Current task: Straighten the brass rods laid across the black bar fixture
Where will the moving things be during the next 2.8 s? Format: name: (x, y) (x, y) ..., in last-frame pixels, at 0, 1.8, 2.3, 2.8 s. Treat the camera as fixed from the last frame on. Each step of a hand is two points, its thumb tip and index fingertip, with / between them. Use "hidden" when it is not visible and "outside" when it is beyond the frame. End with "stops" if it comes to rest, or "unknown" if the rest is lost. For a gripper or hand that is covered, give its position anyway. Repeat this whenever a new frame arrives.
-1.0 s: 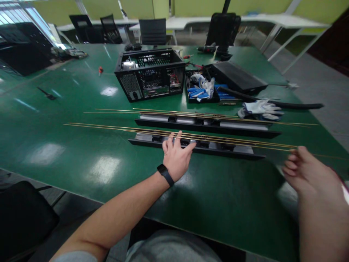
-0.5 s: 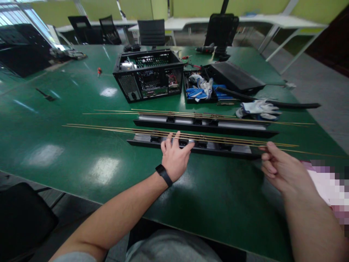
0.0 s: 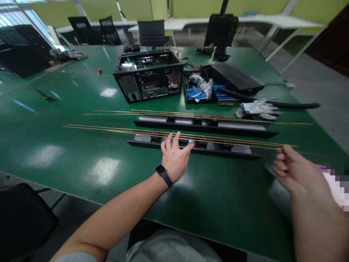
long thin brass rod: (203, 140) (196, 140) (200, 141) (203, 142)
right hand: (279, 147)/(282, 151) (270, 147)/(269, 148) unknown

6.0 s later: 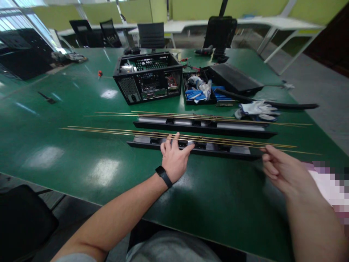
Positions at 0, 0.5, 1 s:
long thin brass rod: hidden (181, 140) (193, 140)

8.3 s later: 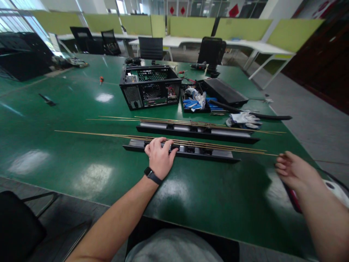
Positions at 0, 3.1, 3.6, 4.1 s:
long thin brass rod: (172, 143) (185, 122) (189, 123) (194, 125)
right hand: (281, 154)/(281, 156) (218, 121)/(216, 120) unknown

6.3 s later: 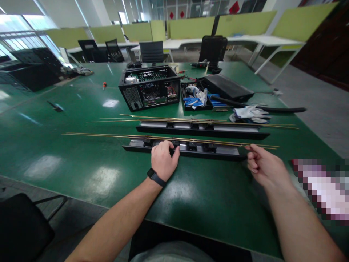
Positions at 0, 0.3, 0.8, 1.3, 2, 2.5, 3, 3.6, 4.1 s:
long thin brass rod: (172, 139) (172, 139) (172, 139) (174, 140) (172, 139) (171, 140) (170, 139) (187, 141) hidden
left hand: (176, 147)/(173, 149) (174, 147)/(171, 148) (176, 147)/(170, 142) stops

